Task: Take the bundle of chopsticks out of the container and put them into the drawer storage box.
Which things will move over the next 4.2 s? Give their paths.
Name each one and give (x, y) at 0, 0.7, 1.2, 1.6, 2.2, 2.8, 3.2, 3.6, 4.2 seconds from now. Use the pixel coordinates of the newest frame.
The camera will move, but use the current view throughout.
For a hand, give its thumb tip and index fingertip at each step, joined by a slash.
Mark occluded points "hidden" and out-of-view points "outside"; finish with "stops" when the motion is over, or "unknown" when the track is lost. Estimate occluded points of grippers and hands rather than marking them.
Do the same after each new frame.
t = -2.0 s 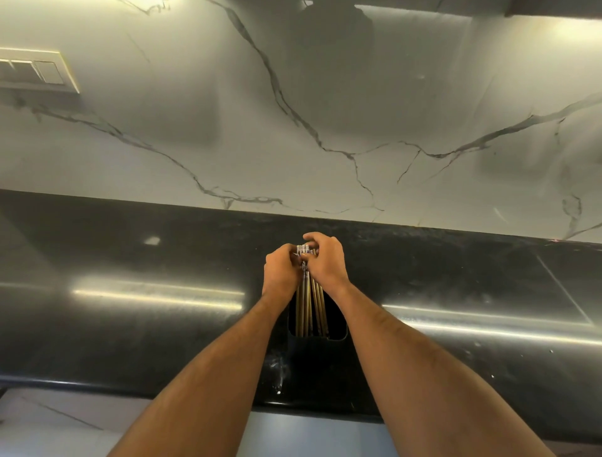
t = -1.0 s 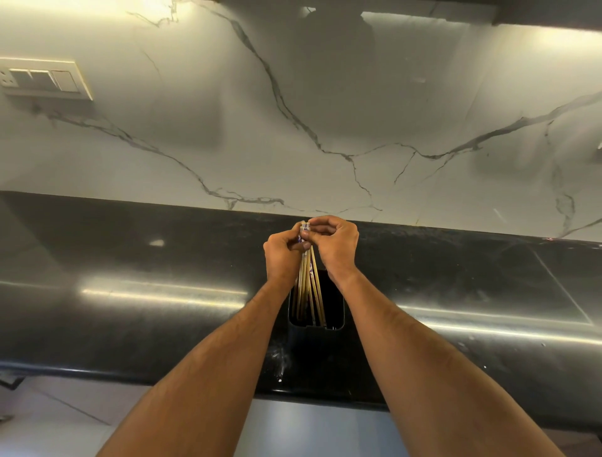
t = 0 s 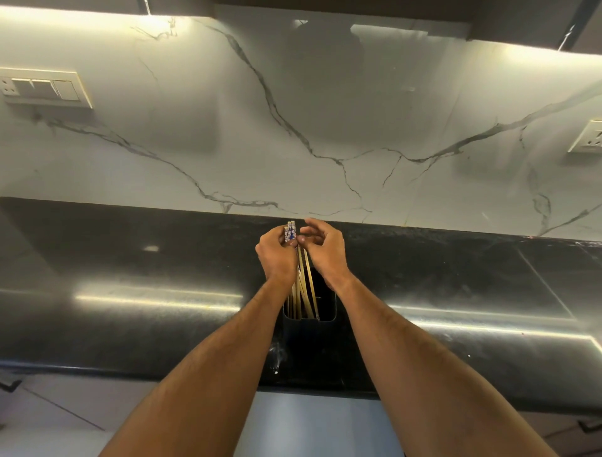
bundle of wooden chopsticks with blue-patterned tops: (298, 271) (289, 243) (300, 244) (302, 309) (302, 368) outside outside outside outside
left hand: (292, 241)/(298, 235) (275, 191)/(271, 175) (300, 258)/(301, 255) (289, 325)/(294, 330) (286, 378)/(292, 380) outside outside outside outside
right hand: (300, 243)/(305, 224) (282, 214)/(277, 221) (303, 232)/(297, 226) (346, 259)/(348, 255) (321, 356)/(330, 327) outside outside outside outside

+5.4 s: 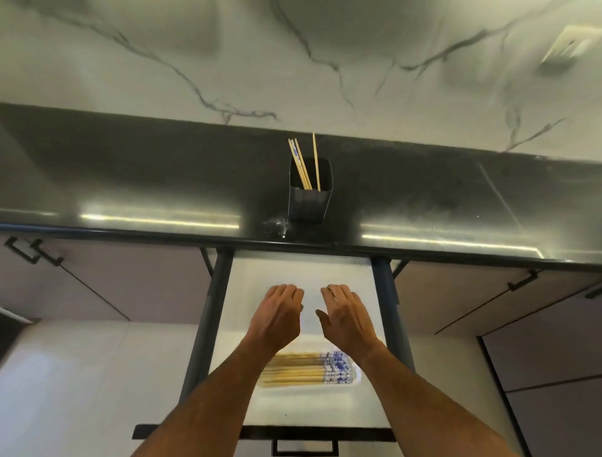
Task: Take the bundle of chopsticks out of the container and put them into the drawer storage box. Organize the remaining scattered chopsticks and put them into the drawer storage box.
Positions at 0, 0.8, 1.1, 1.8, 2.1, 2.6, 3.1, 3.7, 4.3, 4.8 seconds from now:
small bunch of wooden chopsticks: (304, 171) (304, 171) (304, 171) (304, 172) (304, 171) (305, 150) (311, 103) (308, 121) (346, 135) (332, 142)
left hand: (299, 304)/(299, 293) (301, 166)/(301, 155) (303, 158)/(301, 156) (294, 156)/(298, 155) (294, 158)/(299, 152) (299, 137)/(305, 127) (279, 83)/(285, 80) (284, 101)/(298, 99) (351, 127)/(356, 141) (331, 146)/(337, 156)
right hand: (317, 310)/(324, 292) (317, 175)/(327, 152) (319, 162)/(328, 146) (302, 155)/(306, 145) (300, 154)/(300, 147) (306, 128)/(304, 123) (318, 82)/(318, 64) (332, 95)/(333, 89) (364, 115)/(358, 122) (434, 36)/(436, 30)

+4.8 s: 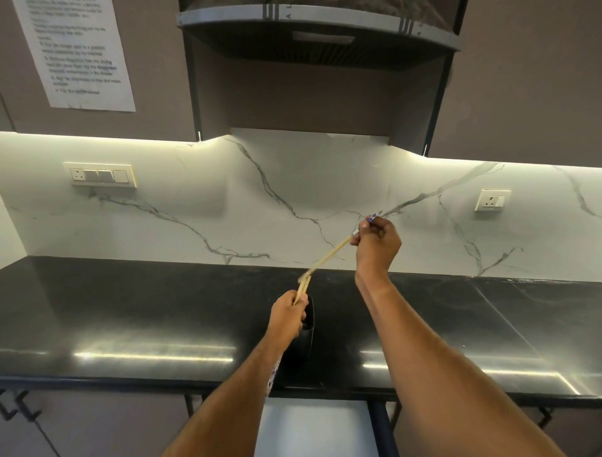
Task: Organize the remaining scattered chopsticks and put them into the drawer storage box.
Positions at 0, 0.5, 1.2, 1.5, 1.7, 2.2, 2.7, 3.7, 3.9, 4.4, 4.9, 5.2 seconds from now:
small bunch of wooden chopsticks: (300, 295) (292, 293) (287, 292) (284, 288) (286, 295) (297, 315) (277, 332) (300, 411) (296, 444) outside outside outside
left hand: (302, 295)/(307, 303) (276, 267)/(284, 263) (272, 263)/(280, 260) (273, 265)/(280, 263) (276, 272)/(285, 269) (282, 300)/(278, 279) (286, 337)/(288, 337) (274, 415)/(278, 413) (271, 448)/(274, 449) outside outside outside
right hand: (362, 225)/(362, 222) (328, 285)/(328, 281) (320, 306)/(300, 325) (299, 300)/(294, 309) (289, 310)/(286, 316) (310, 325)/(311, 327) (332, 291)/(320, 314) (325, 411)/(323, 413) (320, 443)/(318, 444) outside outside outside

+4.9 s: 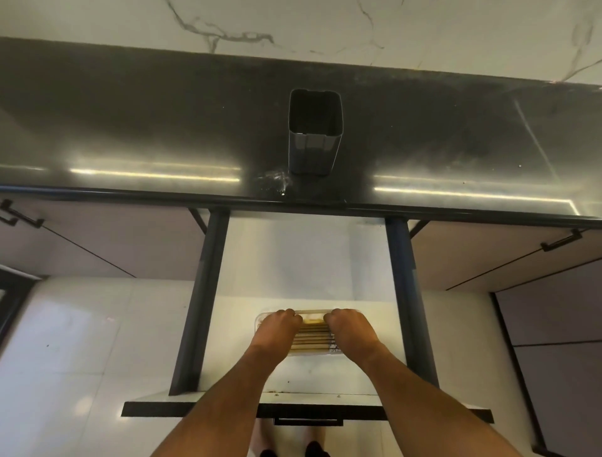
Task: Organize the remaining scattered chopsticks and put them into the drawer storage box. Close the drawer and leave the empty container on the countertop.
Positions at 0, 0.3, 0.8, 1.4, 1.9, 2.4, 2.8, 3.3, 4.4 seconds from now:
left hand: (282, 332)/(294, 323) (280, 332)/(293, 322) (281, 331)/(294, 322) (260, 313)/(265, 324) (259, 314)/(265, 319) (261, 317)/(261, 318) (276, 317)/(268, 295) (297, 373)/(288, 345) outside/(291, 425)
right hand: (336, 325)/(330, 324) (337, 327)/(328, 320) (332, 327)/(330, 321) (361, 313)/(355, 319) (361, 316)/(355, 322) (359, 315)/(356, 320) (342, 312)/(353, 296) (341, 357)/(351, 329) (323, 447)/(315, 415)

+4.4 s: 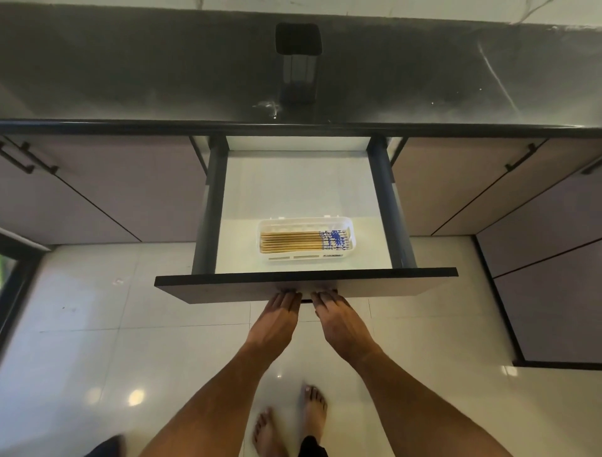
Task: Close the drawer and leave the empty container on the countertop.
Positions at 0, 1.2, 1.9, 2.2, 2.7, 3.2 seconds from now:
white-lined kitchen drawer with black handle: (304, 217) (299, 185) (297, 176) (294, 179) (293, 179) (295, 170)
left hand: (287, 337)/(294, 306) (300, 248)/(299, 226) (299, 203)/(299, 181) (291, 174)/(289, 169) (287, 186)/(292, 173) (291, 172)/(293, 148)
right hand: (322, 316)/(314, 293) (312, 227)/(305, 219) (307, 185)/(303, 179) (311, 185)/(305, 171) (309, 172)/(304, 165) (306, 168)/(303, 154)

